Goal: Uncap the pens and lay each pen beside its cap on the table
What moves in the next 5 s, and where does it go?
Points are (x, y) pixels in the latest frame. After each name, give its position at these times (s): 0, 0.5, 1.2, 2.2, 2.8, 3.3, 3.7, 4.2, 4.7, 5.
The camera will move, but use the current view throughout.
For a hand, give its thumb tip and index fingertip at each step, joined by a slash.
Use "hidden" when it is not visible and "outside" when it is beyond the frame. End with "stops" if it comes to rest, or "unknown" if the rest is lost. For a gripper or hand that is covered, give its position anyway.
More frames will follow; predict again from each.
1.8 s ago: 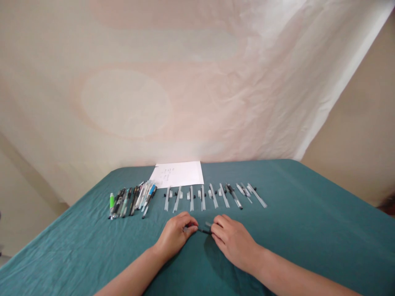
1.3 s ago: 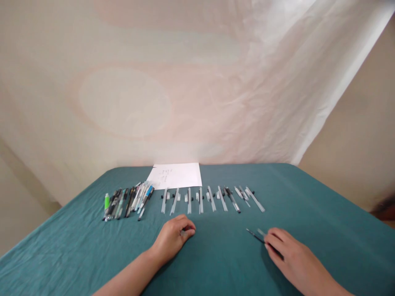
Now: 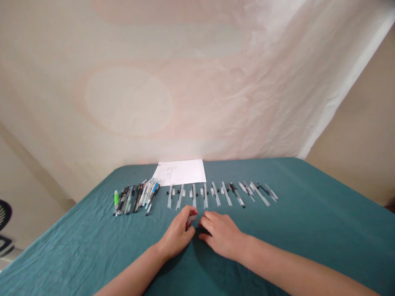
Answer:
clear gray pen barrel: (190, 220) (203, 218) (206, 224) (267, 188) (269, 186) (268, 186) (273, 191) stops
left hand: (190, 227)/(199, 216) (198, 222)/(208, 214) (205, 226)/(206, 228) (204, 226)/(207, 232) (204, 227)/(207, 231) (204, 227)/(207, 232) (203, 228)/(207, 233) (150, 186)/(151, 185) (142, 194)/(139, 194) (144, 193)/(140, 195)
right hand: (202, 235)/(204, 229) (257, 184)/(256, 186) (222, 216)/(219, 206) (270, 193)/(271, 194) (267, 189)/(270, 191) (266, 188)/(271, 190) (236, 198)/(243, 207) (220, 221)/(229, 228) stops

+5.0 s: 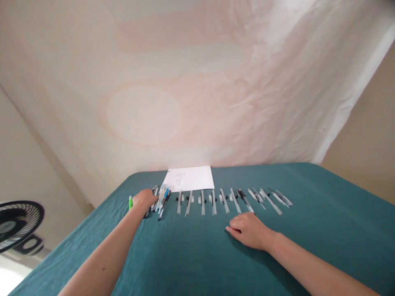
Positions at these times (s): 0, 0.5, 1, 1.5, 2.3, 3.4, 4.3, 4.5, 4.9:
white translucent pen: (152, 197) (190, 215) (215, 246) (216, 228) (213, 219) (214, 221) (221, 229) stops
clear pen cap with pink charm: hidden (201, 201) (229, 249) (229, 238) (228, 221) hidden (239, 236) (240, 238) (235, 233)
left hand: (156, 198)/(152, 200) (189, 217)/(190, 219) (202, 249)/(203, 242) (205, 228)/(206, 227) (200, 220)/(202, 217) (202, 219)/(203, 217) (202, 231)/(207, 224) (204, 234)/(206, 233) (205, 232)/(204, 238)
right hand: (230, 228)/(239, 234) (230, 228)/(238, 234) (232, 226)/(239, 233) (230, 230)/(236, 234) (232, 222)/(234, 233) (225, 222)/(227, 234) (238, 228)/(236, 243) (240, 234)/(241, 247) (237, 230)/(238, 241)

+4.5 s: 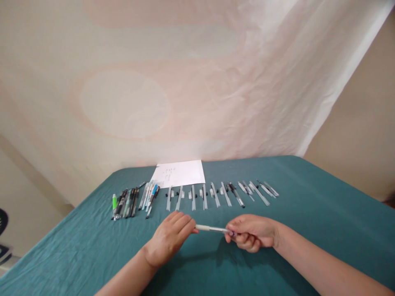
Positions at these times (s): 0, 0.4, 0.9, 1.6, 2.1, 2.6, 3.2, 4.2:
white translucent pen: (212, 229) (212, 227) (210, 217) (208, 217) (200, 215) (201, 216) (188, 222) (202, 233)
white pen refill: hidden hidden hidden hidden hidden hidden (209, 216) (205, 229)
clear pen cap with pink charm: (231, 234) (226, 228) hidden hidden (221, 224) hidden hidden hidden
left hand: (194, 232)/(196, 230) (195, 230)/(193, 236) (194, 216)/(191, 227) (194, 216)/(197, 220) (186, 207)/(188, 209) (189, 209)/(192, 210) (183, 204)/(188, 205) (196, 212)/(194, 217)
right hand: (231, 229)/(231, 242) (227, 225)/(228, 236) (225, 217)/(223, 224) (225, 220)/(224, 225) (224, 223)/(223, 226) (221, 227)/(223, 232) (222, 227)/(225, 233) (216, 247)/(218, 247)

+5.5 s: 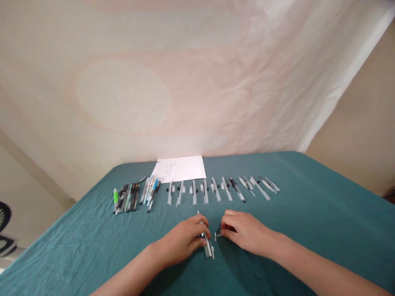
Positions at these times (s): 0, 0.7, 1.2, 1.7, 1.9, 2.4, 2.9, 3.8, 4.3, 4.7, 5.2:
white translucent pen: (205, 241) (203, 231) (202, 234) (202, 234) (202, 235) (201, 235) (188, 235) (155, 234) stops
white pen refill: (208, 243) (206, 234) (204, 234) (204, 235) (204, 235) (204, 238) (191, 237) (157, 234) stops
clear pen cap with pink charm: (218, 234) (225, 225) (220, 236) (215, 238) (213, 239) (215, 238) (197, 239) (162, 239) stops
left hand: (208, 244)/(214, 242) (216, 261)/(215, 250) unknown
right hand: (223, 231)/(226, 233) (229, 231)/(225, 226) (224, 250)/(216, 232) (214, 253)/(209, 243) (215, 242)/(211, 237) (221, 251)/(213, 238) (198, 246)/(197, 240) (163, 248)/(160, 234) (195, 228)/(192, 228) (203, 226)/(197, 228) (203, 227)/(197, 229)

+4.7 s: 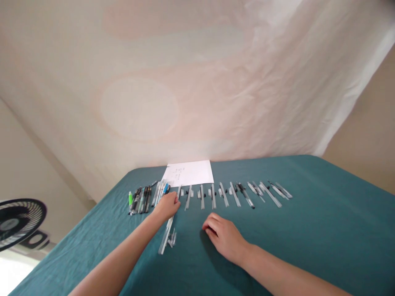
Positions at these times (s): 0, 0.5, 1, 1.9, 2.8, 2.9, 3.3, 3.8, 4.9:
white translucent pen: (165, 235) (165, 235) (165, 235) (168, 224) (167, 229) (167, 228) (163, 235) stops
white pen refill: (167, 236) (167, 236) (167, 236) hidden (169, 228) (169, 227) (165, 235) stops
clear pen with black end: hidden hidden hidden hidden hidden hidden (154, 195) (153, 195) (210, 231)
left hand: (178, 202)/(176, 204) (183, 192)/(179, 191) (180, 191)/(179, 192) (176, 239)/(172, 241) (169, 248)/(167, 247) (169, 246)/(167, 247) (139, 204)/(138, 206) (156, 194)/(153, 196) (177, 236)/(178, 237)
right hand: (210, 230)/(204, 231) (211, 231)/(205, 232) (210, 231)/(205, 233) (210, 231)/(204, 234) (210, 231)/(205, 234) (210, 231)/(204, 234) (210, 232)/(204, 235) (210, 232)/(204, 235) (209, 217)/(209, 225)

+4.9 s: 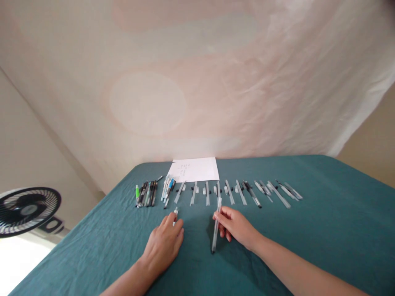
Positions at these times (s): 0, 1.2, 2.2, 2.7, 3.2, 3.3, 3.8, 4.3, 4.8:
clear pen with black end: (216, 228) hidden (216, 218) (219, 221) (213, 231) (211, 234) (204, 215) (199, 218) (197, 216)
clear pen cap: (219, 204) hidden (187, 226) (189, 232) (186, 231) (186, 231) stops
left hand: (183, 231)/(183, 232) (209, 231)/(211, 235) (186, 224)/(192, 227) (191, 231)/(195, 238) (199, 218)/(204, 212) (202, 218)/(208, 217) (185, 204)/(189, 202) (194, 211)/(198, 211) (194, 210)/(196, 210)
right hand: (216, 214)/(215, 222) (216, 234)/(215, 240) (217, 219)/(211, 220) (215, 220)/(210, 221) (211, 225)/(208, 233) (209, 227)/(206, 236) (217, 217)/(218, 230) (212, 233)/(215, 246) (208, 232)/(212, 244)

